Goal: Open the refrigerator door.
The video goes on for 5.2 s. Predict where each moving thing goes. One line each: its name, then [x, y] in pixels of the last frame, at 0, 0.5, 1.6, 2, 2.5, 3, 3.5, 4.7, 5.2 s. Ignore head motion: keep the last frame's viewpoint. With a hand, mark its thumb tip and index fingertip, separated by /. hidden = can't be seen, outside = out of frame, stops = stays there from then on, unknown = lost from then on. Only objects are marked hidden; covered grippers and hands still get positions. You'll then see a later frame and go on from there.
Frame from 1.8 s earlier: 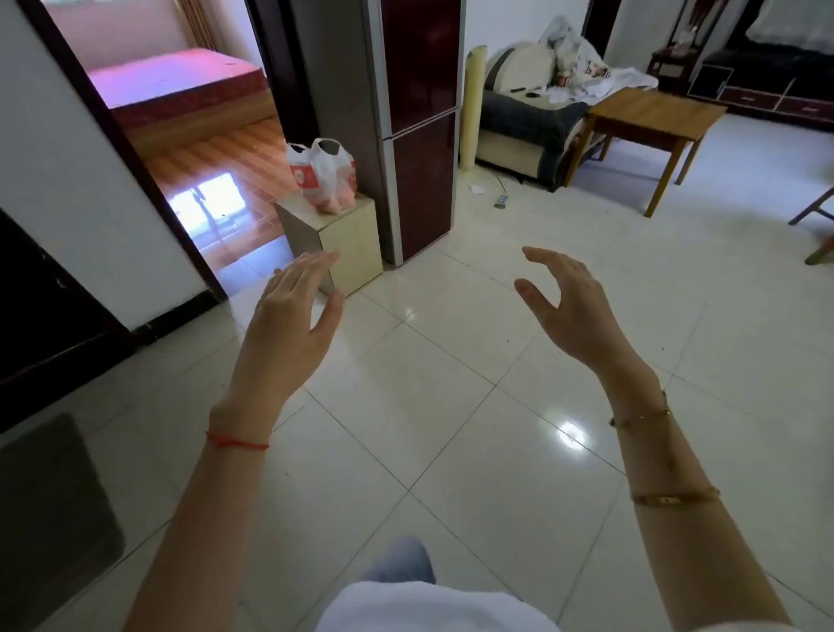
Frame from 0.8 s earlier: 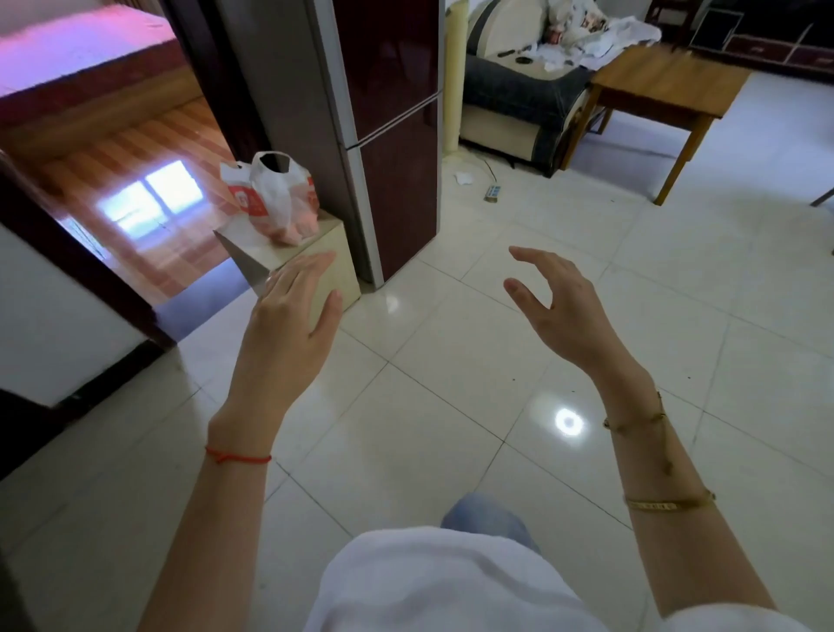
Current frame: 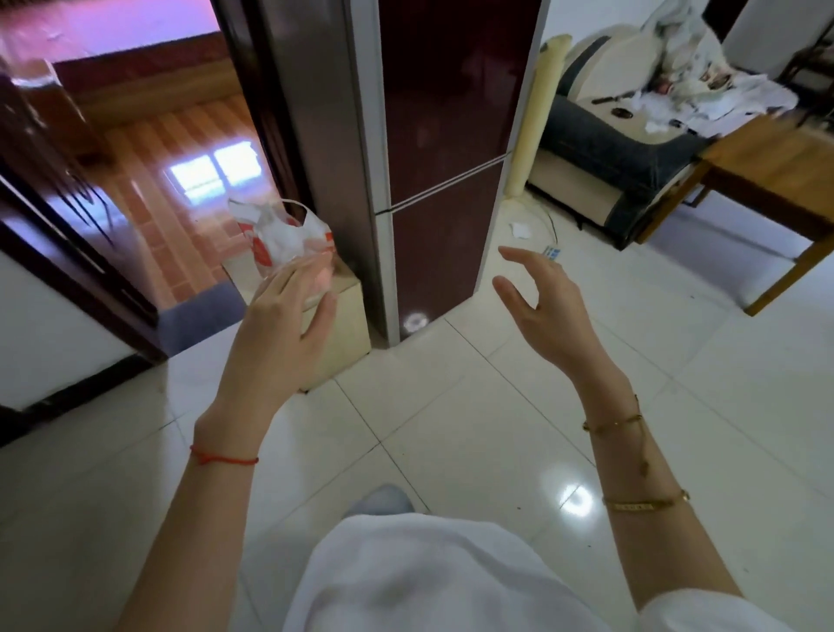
maroon upper refrigerator door: [453, 89] [453, 89] [453, 89] [453, 89] outside outside outside outside outside
left hand: [334, 295]/[325, 259] [347, 178]/[336, 164] [362, 100]/[353, 78] [357, 75]/[341, 54] [366, 65]/[351, 64] [381, 76]/[370, 75] [429, 32]/[413, 4] [620, 66]/[634, 31] [703, 57]/[715, 24]
right hand: [496, 278]/[501, 250] [456, 175]/[458, 161] [429, 86]/[429, 69] outside outside outside outside [742, 18]/outside [818, 9]/outside

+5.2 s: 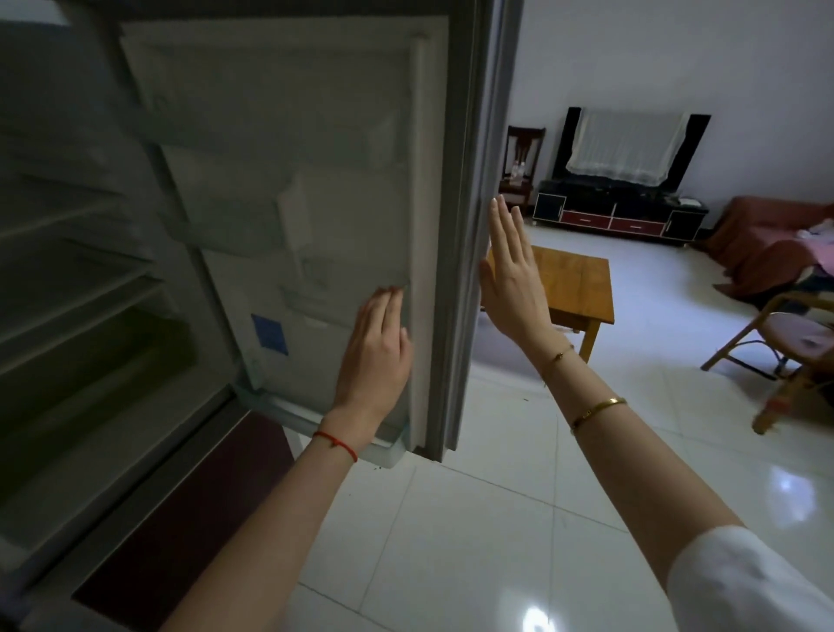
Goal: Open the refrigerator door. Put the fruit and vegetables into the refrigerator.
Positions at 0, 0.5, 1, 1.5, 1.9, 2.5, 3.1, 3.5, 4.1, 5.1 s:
maroon upper refrigerator door: [319, 228] [344, 204] [343, 180] [349, 171] [375, 160] [443, 165] [470, 196] stops
left hand: [399, 328]/[394, 289] [435, 285]/[431, 250] [442, 250]/[443, 225] [444, 227]/[437, 204] [447, 216]/[434, 197] [447, 241]/[428, 221] [448, 349]/[420, 336] [460, 410]/[428, 400] [426, 510]/[389, 518] outside
right hand: [488, 258]/[499, 208] [496, 214]/[504, 173] [483, 185]/[483, 149] [459, 167]/[456, 137] [451, 165]/[447, 135] [467, 191]/[462, 168] [472, 275]/[452, 254] [470, 326]/[445, 307] [407, 379]/[373, 364] outside

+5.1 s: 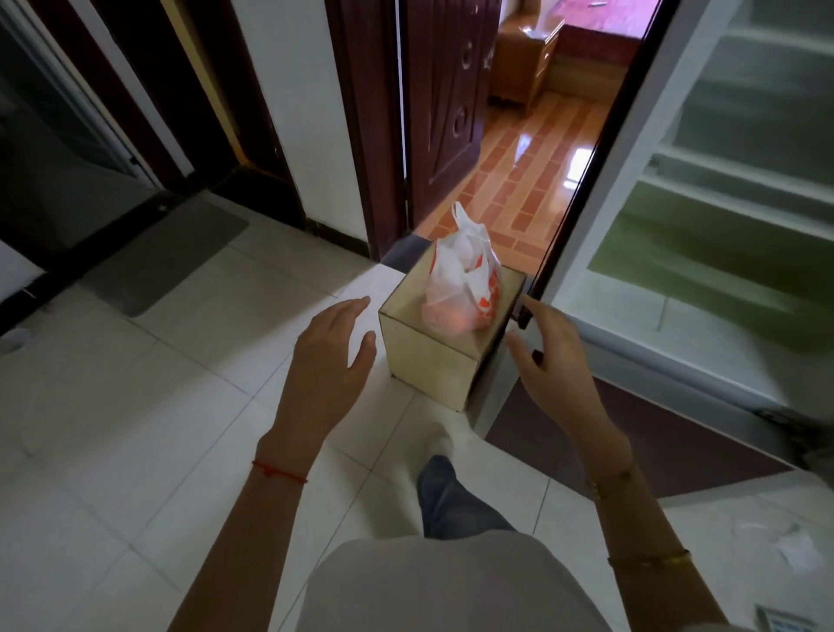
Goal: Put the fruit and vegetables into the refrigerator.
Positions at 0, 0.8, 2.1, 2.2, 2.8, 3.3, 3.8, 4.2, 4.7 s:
white and red plastic bag: [461, 280] [461, 280] [467, 269] [466, 268] [433, 299] [433, 315] [469, 374] [582, 383] [714, 320]
red bell pepper: hidden hidden [477, 224] [477, 224] [463, 268] [461, 296] [496, 374] [647, 406] outside
green bell pepper: hidden hidden [456, 238] [456, 238] [422, 267] [414, 284] [436, 345] [583, 364] [784, 292]
yellow-brown potato: hidden hidden hidden hidden [442, 258] [443, 281] [477, 353] [614, 374] [792, 310]
left hand: [370, 334]/[365, 302] [446, 213]/[447, 205] [452, 243]/[453, 239] [447, 243]/[448, 235] [410, 226]/[405, 215] [396, 247]/[398, 231] [452, 279]/[464, 264] [592, 267]/[613, 243] [749, 174]/[771, 152]
right hand: [507, 330]/[519, 297] [484, 178]/[492, 169] [487, 203]/[482, 206] [490, 203]/[486, 207] [490, 232]/[486, 237] [509, 262]/[505, 266] [591, 328]/[576, 329] [796, 342]/[768, 333] outside

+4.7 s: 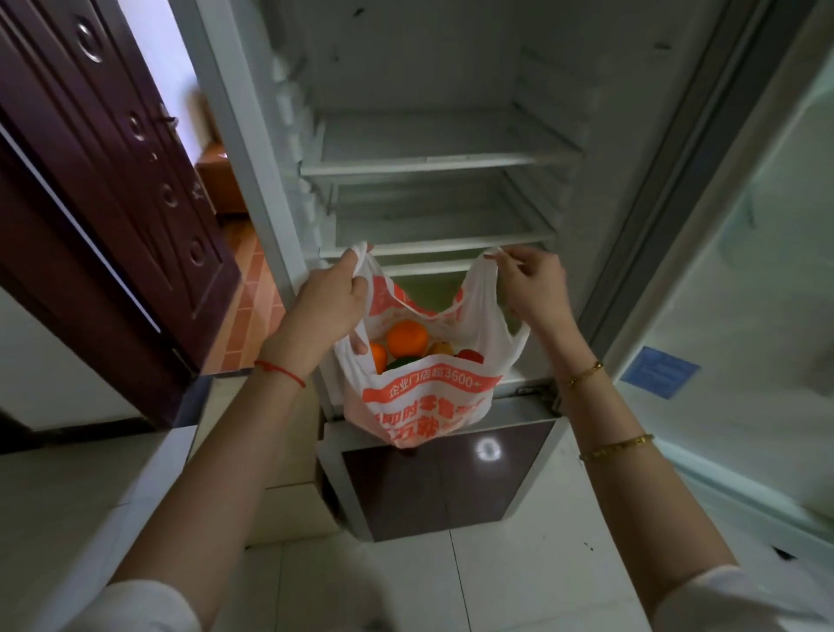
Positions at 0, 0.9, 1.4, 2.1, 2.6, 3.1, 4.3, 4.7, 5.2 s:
white and red plastic bag: [424, 365] [414, 375] [413, 381] [424, 351] [440, 359] [440, 366] [418, 355] [421, 354] [433, 357]
red bell pepper: [469, 357] [458, 382] [465, 395] [462, 348] [462, 348] [465, 372] [366, 205] stops
yellow-brown potato: [442, 349] [419, 355] [426, 350] [436, 343] stops
left hand: [355, 271]/[365, 248] [359, 310]/[361, 281] [358, 321]/[359, 291] [361, 295]/[351, 245] [377, 326]/[373, 282] [379, 337]/[371, 309] [360, 308]/[360, 299] [360, 307]/[362, 299] [367, 314]/[367, 301]
right hand: [501, 249]/[488, 252] [442, 327]/[447, 330] [429, 375]/[436, 385] [467, 366]/[466, 311] [468, 383]/[471, 332] [457, 403]/[464, 382] [353, 219]/[378, 195] [396, 240]/[405, 245] [402, 389]/[410, 365]

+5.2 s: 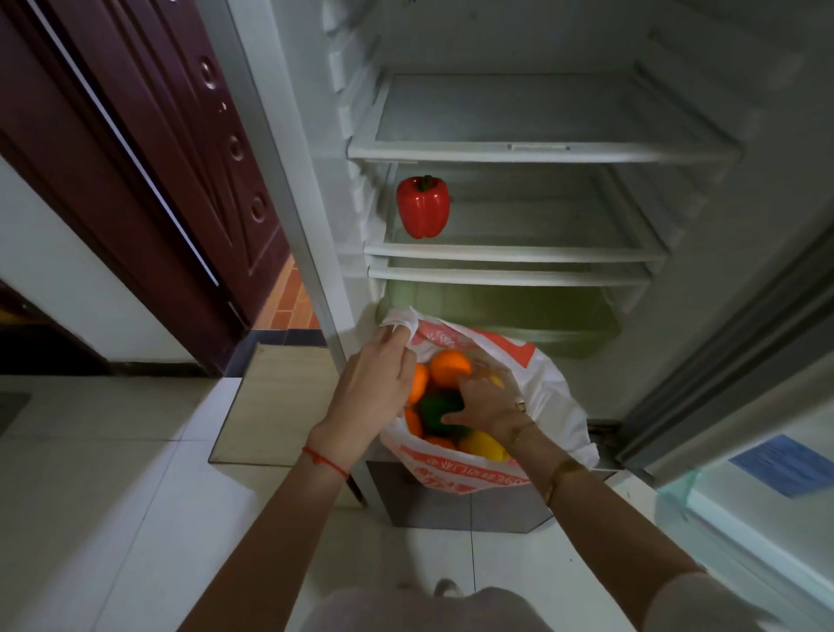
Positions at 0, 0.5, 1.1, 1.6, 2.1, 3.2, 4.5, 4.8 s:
white and red plastic bag: [482, 410] [482, 419] [486, 413] [482, 407] [480, 408] [487, 424] [503, 411] [501, 413]
green bell pepper: [439, 410] [448, 396] [501, 215] [476, 201] stops
yellow-brown potato: [493, 379] [493, 379] [493, 379] [493, 379] [493, 379] [477, 400] [528, 218] [522, 219]
left hand: [408, 342]/[411, 322] [416, 338]/[422, 313] [415, 327]/[421, 303] [415, 321]/[422, 302] [410, 334]/[417, 314] [426, 361]/[430, 333] [434, 319]/[446, 299] [427, 327]/[438, 307]
right hand: [440, 416]/[454, 386] [447, 400]/[454, 369] [487, 245]/[527, 208] [466, 229]/[498, 198] [488, 242]/[530, 206] [461, 413]/[487, 371] [512, 248]/[540, 202] [521, 246]/[560, 206]

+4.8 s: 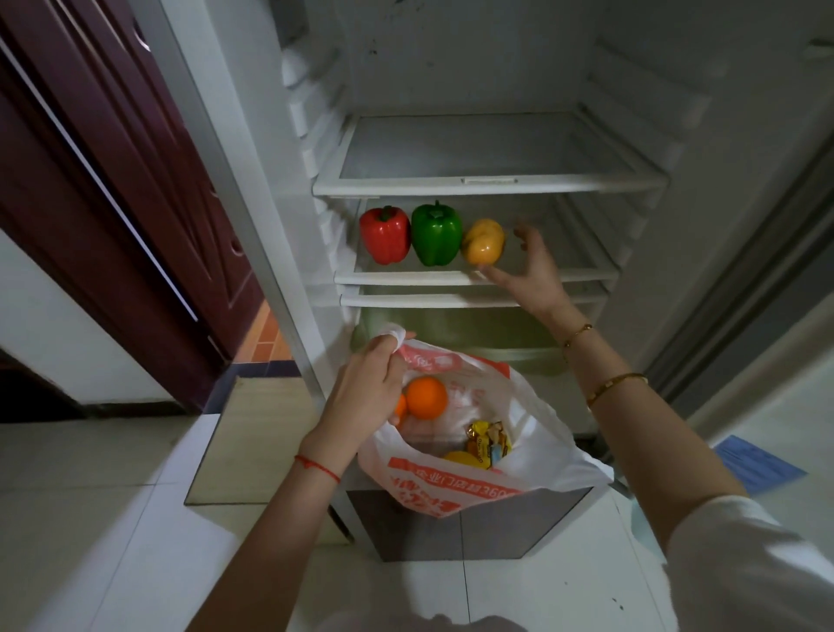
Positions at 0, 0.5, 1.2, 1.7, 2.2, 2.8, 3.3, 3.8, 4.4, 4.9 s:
white and red plastic bag: [469, 430] [476, 445] [471, 448] [461, 429] [452, 419] [449, 419] [465, 427] [462, 430] [448, 423] [453, 420]
yellow apple: [464, 460] [464, 460] [449, 447] [438, 232] [369, 122] [367, 133] stops
orange: [416, 471] [416, 471] [416, 471] [416, 471] [416, 471] [416, 471] [416, 471] [416, 465] [423, 280] [436, 105]
left hand: [395, 349]/[405, 330] [393, 389]/[402, 356] [396, 394]/[403, 363] [378, 355]/[388, 325] [377, 342]/[384, 314] [368, 340]/[379, 311] [370, 369]/[381, 336] [373, 383]/[382, 347] [371, 349]/[378, 316] [375, 329]/[380, 299]
right hand: [482, 269]/[516, 230] [442, 442]/[448, 423] [442, 458]/[453, 422] [457, 211]/[447, 213] [362, 90]/[389, 107] [396, 106]/[422, 113] [414, 440]/[426, 421] [407, 467]/[409, 427] [430, 290]/[448, 257] [436, 107]/[471, 91]

